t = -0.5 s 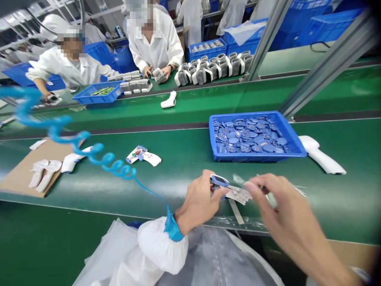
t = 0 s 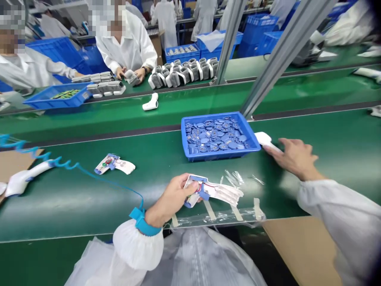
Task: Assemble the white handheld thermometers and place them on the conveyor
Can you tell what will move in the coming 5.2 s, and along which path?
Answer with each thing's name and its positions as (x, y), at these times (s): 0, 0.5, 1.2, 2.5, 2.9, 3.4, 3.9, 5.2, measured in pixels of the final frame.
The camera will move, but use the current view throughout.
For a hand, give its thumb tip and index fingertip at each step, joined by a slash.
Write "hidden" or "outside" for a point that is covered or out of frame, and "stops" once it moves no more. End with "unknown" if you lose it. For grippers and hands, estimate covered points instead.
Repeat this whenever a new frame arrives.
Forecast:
white thermometer body with blue trim: (211, 191) (202, 186) (210, 196) (194, 183) (189, 183) (178, 176) (177, 164) (180, 183)
white thermometer cover shell: (267, 142) (226, 185) (207, 190) (183, 185) (181, 183) (176, 174) (173, 163) (177, 181)
small blue oval battery cap: hidden hidden hidden hidden hidden hidden (188, 155) (193, 190)
left hand: (205, 181)/(204, 185) (206, 182)/(206, 179) (206, 199)/(198, 174) (196, 190)/(192, 179) (187, 192)/(179, 188) (177, 182)/(168, 178) (180, 169)/(178, 165) (161, 167)/(160, 179)
right hand: (269, 144)/(276, 147) (237, 194)/(234, 184) (207, 197)/(208, 199) (190, 156)/(195, 179) (188, 153)/(191, 169) (194, 136)/(192, 135) (185, 156)/(185, 151) (177, 178)/(181, 197)

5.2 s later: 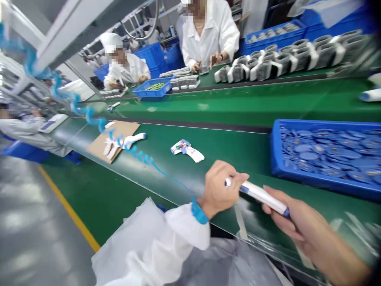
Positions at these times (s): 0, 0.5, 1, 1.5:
white thermometer body with blue trim: (256, 193) (235, 180) (198, 100) (198, 100)
white thermometer cover shell: (256, 191) (235, 179) (198, 100) (198, 100)
left hand: (243, 168)/(236, 180) (227, 146)/(222, 155) (185, 108)/(177, 116) (221, 152)/(214, 147)

